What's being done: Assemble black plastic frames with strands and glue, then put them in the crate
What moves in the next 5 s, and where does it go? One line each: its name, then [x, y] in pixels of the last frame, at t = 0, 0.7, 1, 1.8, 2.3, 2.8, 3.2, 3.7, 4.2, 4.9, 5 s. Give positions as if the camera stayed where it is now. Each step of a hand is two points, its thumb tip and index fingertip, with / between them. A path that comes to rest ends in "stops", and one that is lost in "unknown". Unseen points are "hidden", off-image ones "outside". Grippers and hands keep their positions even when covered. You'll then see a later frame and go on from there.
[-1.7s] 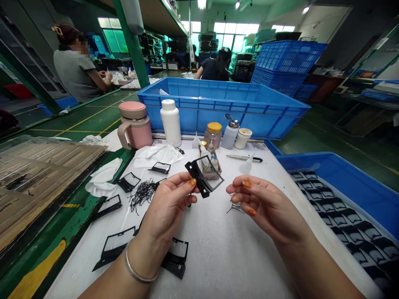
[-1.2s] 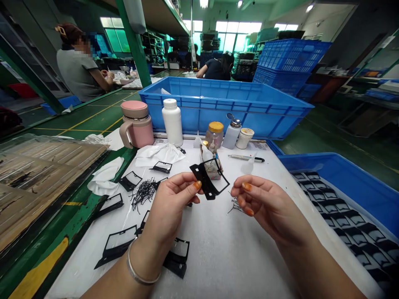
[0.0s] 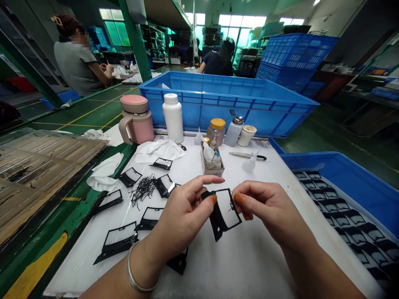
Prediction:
black plastic frame: [223, 212] [228, 218] [230, 219] [227, 219] [229, 224] [229, 224] [229, 223] [229, 222] [229, 222] [232, 225] [232, 225]
thin black strand: [232, 202] [233, 193] [234, 192] [233, 194] [233, 197] [233, 197] [232, 196] [232, 197] stops
left hand: [215, 196]/[221, 182] [220, 204]/[230, 195] [221, 206]/[231, 197] [219, 206]/[232, 198] [221, 206]/[233, 199] [220, 205]/[234, 199] [219, 207]/[232, 199] [219, 207]/[228, 195] [221, 204]/[226, 192] [220, 208]/[228, 194] [221, 208]/[228, 194]
right hand: [232, 194]/[234, 207] [232, 197]/[235, 207] [235, 199]/[237, 209] [235, 199]/[235, 210] [237, 202]/[240, 214] [237, 202]/[240, 214] [235, 199]/[239, 214] stops

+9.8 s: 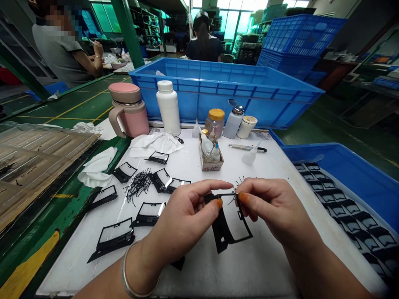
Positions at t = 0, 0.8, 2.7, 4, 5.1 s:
black plastic frame: [229, 220] [229, 220] hidden [207, 204] [211, 210]
silver utility knife: [247, 148] [247, 148] [248, 146] [251, 170] [231, 193]
right hand: [238, 197]/[239, 208] [237, 198]/[239, 208] [268, 137]/[269, 134] [252, 173]/[244, 175] [234, 195]/[242, 212]

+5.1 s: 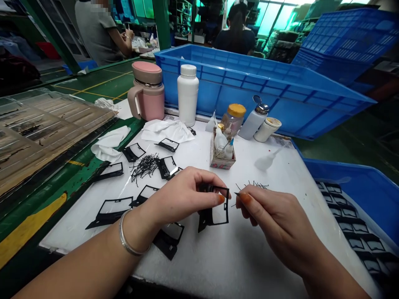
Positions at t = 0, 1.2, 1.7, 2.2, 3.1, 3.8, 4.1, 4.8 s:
silver utility knife: [240, 195] [236, 202] [235, 203] [235, 203] [247, 210] stops
left hand: [228, 200]/[230, 199] [229, 208]/[233, 209] stops
right hand: [243, 197]/[248, 218] [234, 203]/[250, 224] stops

